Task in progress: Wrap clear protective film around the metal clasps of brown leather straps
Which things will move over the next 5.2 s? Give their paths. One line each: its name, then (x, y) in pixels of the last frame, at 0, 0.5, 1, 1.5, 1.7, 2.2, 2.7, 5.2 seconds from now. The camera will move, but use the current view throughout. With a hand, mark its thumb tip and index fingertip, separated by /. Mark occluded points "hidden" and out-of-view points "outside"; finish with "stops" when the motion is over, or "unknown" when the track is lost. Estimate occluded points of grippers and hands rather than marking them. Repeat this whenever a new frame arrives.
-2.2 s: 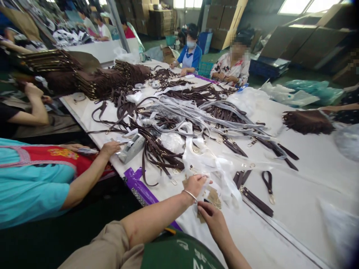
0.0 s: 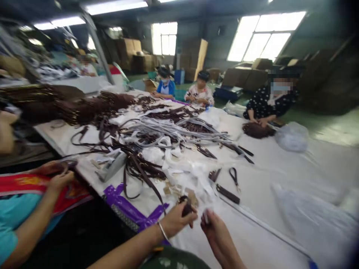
brown leather strap with gold clasp: (186, 207) (204, 225) (195, 210) (201, 224) (203, 229) (203, 227) (198, 221) hidden
clear protective film sleeve: hidden (223, 220) (217, 222) (219, 213) (220, 214) (218, 215) (217, 213) hidden
left hand: (198, 219)/(196, 218) (210, 235)/(211, 234) (201, 218)/(203, 220) (192, 231)/(198, 225) (193, 236)/(201, 231) (195, 234)/(200, 228) (190, 227)/(197, 229) unknown

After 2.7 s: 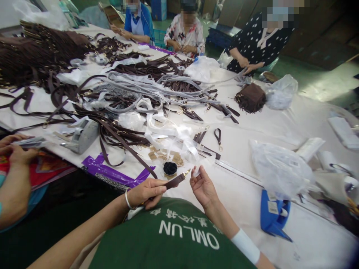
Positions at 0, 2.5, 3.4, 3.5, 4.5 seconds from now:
brown leather strap with gold clasp: (175, 182) hidden (174, 180) (174, 182) (185, 191)
clear protective film sleeve: (196, 171) hidden (202, 168) (191, 171) (191, 187)

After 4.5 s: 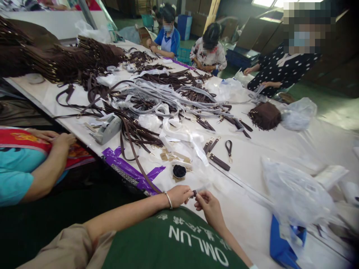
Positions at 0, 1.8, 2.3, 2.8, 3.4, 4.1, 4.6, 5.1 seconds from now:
brown leather strap with gold clasp: (193, 194) (167, 189) (167, 189) (158, 177) (162, 180) (169, 188) (173, 193) (173, 193)
clear protective film sleeve: (203, 188) (213, 192) (207, 177) (204, 175) (190, 181) (188, 176) (192, 174) (197, 172)
left hand: (193, 194)/(189, 201) (164, 177)/(166, 177) (183, 161)/(184, 161) (188, 188)/(190, 192) (188, 188)/(188, 192) unknown
right hand: (198, 195)/(198, 198) (195, 205)/(197, 211) (185, 169)/(183, 169) (213, 161)/(210, 160) (193, 179)/(191, 179) (188, 172)/(182, 174) unknown

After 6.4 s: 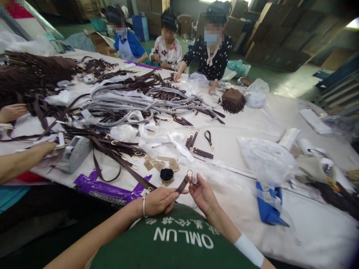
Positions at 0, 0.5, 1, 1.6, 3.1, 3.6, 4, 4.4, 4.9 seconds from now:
brown leather strap with clasp and buckle: (183, 185) (185, 193) (181, 183) (183, 179) (180, 178) (182, 179) (181, 176) (178, 176) (173, 178)
clear protective film sleeve: (195, 178) (197, 178) (195, 174) (201, 171) (198, 172) (199, 173) (196, 175) (197, 173) (193, 177)
left hand: (179, 194)/(187, 192) (176, 205)/(183, 202) (180, 190)/(183, 192) (173, 187)/(174, 190) (180, 177)/(179, 184) (180, 176)/(184, 171) (178, 175)/(183, 167) (174, 176)/(176, 178) (170, 178)/(166, 185)
right hand: (198, 175)/(197, 176) (200, 174)/(198, 176) (193, 176)/(192, 177) (201, 173)/(200, 174) (196, 174)/(197, 177) (191, 176)/(192, 175) (183, 179)/(181, 178) (185, 181)/(187, 175) (182, 182)/(184, 175)

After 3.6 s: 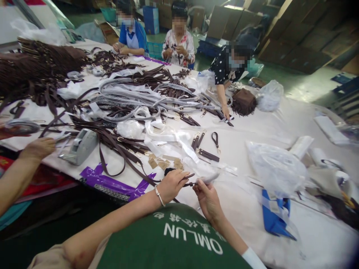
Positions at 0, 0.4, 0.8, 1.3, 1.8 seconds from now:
brown leather strap with clasp and buckle: (191, 183) (190, 180) (187, 180) (183, 182) (185, 183)
clear protective film sleeve: (209, 178) (205, 180) (206, 178) (202, 182) (203, 183)
left hand: (188, 180)/(192, 174) (186, 178)/(191, 170) (182, 179)/(184, 182) (178, 181)/(173, 187) (180, 183)/(178, 189)
right hand: (200, 181)/(201, 180) (192, 184)/(188, 181) (193, 185)/(195, 179) (190, 186)/(192, 178) (190, 186)/(191, 179)

